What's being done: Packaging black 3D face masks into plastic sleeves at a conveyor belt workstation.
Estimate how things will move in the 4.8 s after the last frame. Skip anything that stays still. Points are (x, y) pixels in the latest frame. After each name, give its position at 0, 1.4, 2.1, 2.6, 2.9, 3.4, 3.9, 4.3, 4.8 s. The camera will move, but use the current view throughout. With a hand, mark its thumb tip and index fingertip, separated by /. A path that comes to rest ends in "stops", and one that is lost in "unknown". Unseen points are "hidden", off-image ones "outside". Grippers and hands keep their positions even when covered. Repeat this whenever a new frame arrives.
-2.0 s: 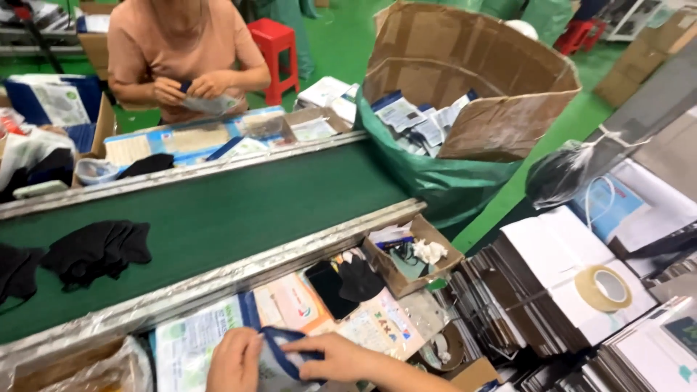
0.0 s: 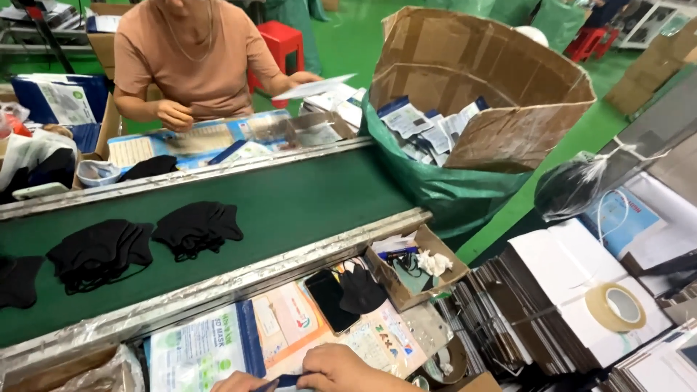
stack of black masks: (100, 253) (100, 253) (100, 253) (100, 253) (100, 253) (100, 253) (141, 233) (270, 347) (343, 269)
left hand: (274, 387)/(274, 382) (244, 288)/(218, 263) (241, 290)/(220, 268) (103, 347)/(99, 339) (258, 336)/(259, 320) (209, 247)/(180, 203) (184, 245)/(176, 234) (284, 359)/(293, 330) (221, 277)/(210, 211)
right hand: (302, 383)/(311, 374) (313, 371)/(312, 366) (313, 374)/(314, 370) (311, 380)/(315, 380) (311, 375)/(314, 372) (321, 370)/(321, 367) (322, 369)/(320, 364) (323, 340)/(312, 306) (348, 264)/(352, 234)

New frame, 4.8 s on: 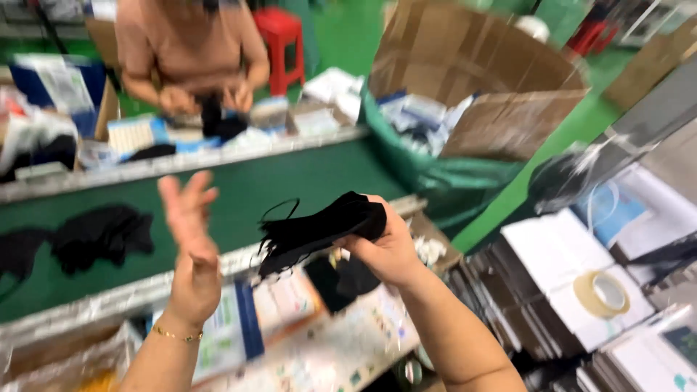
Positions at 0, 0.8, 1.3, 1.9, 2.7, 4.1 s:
stack of black masks: (323, 231) (299, 294) (289, 323) stops
plastic mask sleeve with blue top: (218, 332) (218, 332) (218, 332) (218, 332) (201, 321) (256, 361)
left hand: (215, 250)/(203, 186) (284, 312)/(285, 274) (285, 339)/(282, 300) (282, 339)/(280, 303) (245, 302)/(241, 299) (262, 315)/(260, 317)
right hand: (342, 240)/(346, 210) (309, 318)/(307, 275) (294, 341)/(296, 297) (292, 341)/(293, 312) (313, 340)/(304, 315) (299, 350)/(293, 336)

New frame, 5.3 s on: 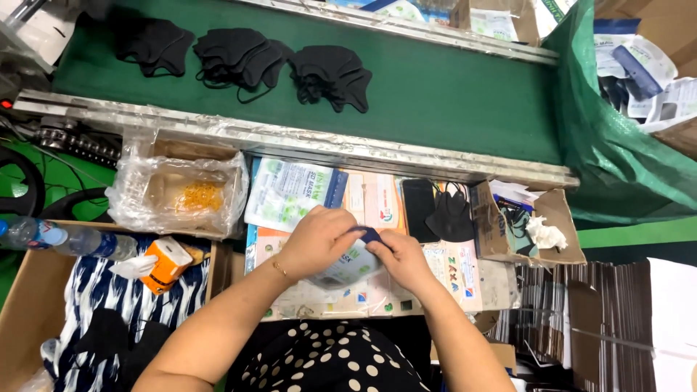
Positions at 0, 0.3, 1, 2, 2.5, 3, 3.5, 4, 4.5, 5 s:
stack of black masks: (346, 259) (468, 126) hidden hidden hidden hidden hidden hidden hidden hidden
plastic mask sleeve with blue top: (344, 259) (484, 118) hidden hidden hidden hidden hidden hidden hidden hidden
stack of black masks: (330, 76) (330, 76) (396, 222) (364, 246) (365, 243) (373, 246) (380, 243) (364, 237) (363, 228) (373, 213)
plastic mask sleeve with blue top: (294, 194) (294, 194) (294, 194) (294, 194) (294, 194) (294, 194) (294, 194) (280, 185) (312, 189) (325, 208)
left hand: (359, 235)/(349, 234) (358, 124)/(344, 92) (368, 218)/(374, 214) (354, 255)/(357, 213) (272, 120)/(264, 102) (355, 257)/(370, 223) (336, 222)/(334, 208) (323, 200)/(321, 192) (344, 217)/(337, 205) (357, 219)/(347, 221)
right hand: (370, 246)/(370, 245) (526, 151)/(509, 150) (426, 225)/(434, 186) (359, 248)/(364, 230) (374, 242)/(373, 231) (366, 250)/(368, 232) (395, 249)/(403, 230) (379, 247)/(379, 226) (369, 236)/(370, 217) (363, 232)/(360, 221)

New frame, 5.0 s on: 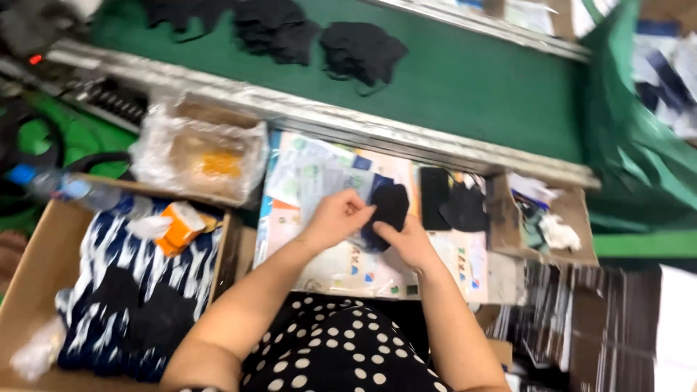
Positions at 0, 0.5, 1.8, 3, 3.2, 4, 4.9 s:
stack of black masks: (389, 209) (349, 272) hidden hidden hidden hidden hidden
plastic mask sleeve with blue top: (343, 198) (343, 267) hidden hidden hidden hidden hidden
stack of black masks: (362, 52) (362, 52) (366, 62) (385, 234) (387, 245) (386, 248) (382, 230)
plastic mask sleeve with blue top: (300, 166) (300, 166) (300, 166) (300, 166) (300, 166) (338, 181) (351, 245)
left hand: (372, 214)/(362, 215) (370, 247)/(366, 232) (361, 84)/(358, 52) (370, 249)/(387, 203) (369, 247)/(389, 217) (359, 203)/(346, 203) (367, 220)/(363, 202)
right hand: (376, 227)/(374, 216) (370, 272)/(367, 266) (484, 212)/(481, 201) (373, 258)/(392, 219) (389, 254)/(391, 238) (380, 251)/(382, 238) (376, 251)/(372, 240)

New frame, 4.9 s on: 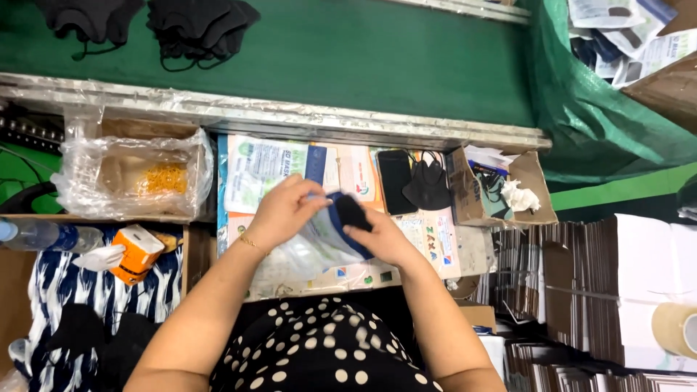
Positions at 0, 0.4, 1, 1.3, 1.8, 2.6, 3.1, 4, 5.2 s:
stack of black masks: (350, 215) (320, 239) (327, 241) outside hidden hidden hidden hidden hidden
plastic mask sleeve with blue top: (314, 240) (317, 236) (326, 238) outside outside hidden hidden hidden hidden
stack of black masks: (202, 27) (202, 27) (202, 27) (202, 27) (250, 13) (360, 222) (361, 229) (486, 250) (357, 196)
plastic mask sleeve with blue top: (272, 172) (272, 172) (272, 172) (272, 172) (272, 172) (272, 172) (272, 172) (278, 178) (304, 180)
left hand: (330, 208)/(323, 190) (324, 206)/(322, 201) (326, 207)/(323, 202) (263, 90)/(243, 50) (240, 49)/(237, 42) (345, 234)/(350, 187) (343, 236)/(352, 188) (315, 193)/(315, 172) (340, 202)/(333, 201)
right hand: (346, 237)/(341, 226) (344, 235)/(342, 218) (359, 212)/(361, 212) (579, 97)/(577, 84) (409, 195)/(405, 183) (356, 231)/(360, 213) (353, 238)/(366, 208) (406, 222)/(412, 222) (351, 210)/(350, 203)

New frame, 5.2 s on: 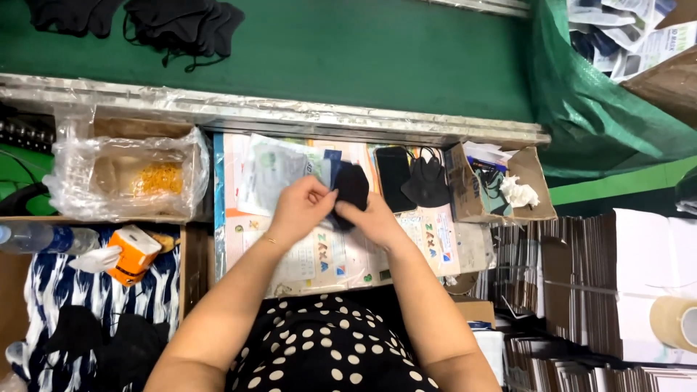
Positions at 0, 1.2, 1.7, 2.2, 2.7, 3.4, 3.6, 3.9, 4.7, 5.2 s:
stack of black masks: (350, 193) (320, 231) (313, 244) (310, 246) (415, 127) hidden hidden hidden hidden hidden
plastic mask sleeve with blue top: (294, 176) (317, 229) (311, 244) (311, 245) (421, 120) hidden hidden hidden hidden hidden
stack of black masks: (71, 14) (71, 14) (71, 14) (71, 14) (71, 14) (71, 14) (71, 14) (71, 14) (71, 14) (236, 19)
left hand: (333, 199)/(325, 198) (330, 220)/(324, 209) (336, 222)/(331, 217) (330, 215)/(320, 218) (312, 174)/(303, 156) (314, 203)/(311, 179) (314, 205)/(310, 176) (314, 205)/(310, 178) (253, 65)/outside (220, 48)/(218, 32)
right hand: (343, 207)/(343, 200) (344, 233)/(339, 220) (340, 224)/(338, 212) (348, 221)/(346, 215) (467, 149)/(459, 147) (346, 211)/(346, 206) stops

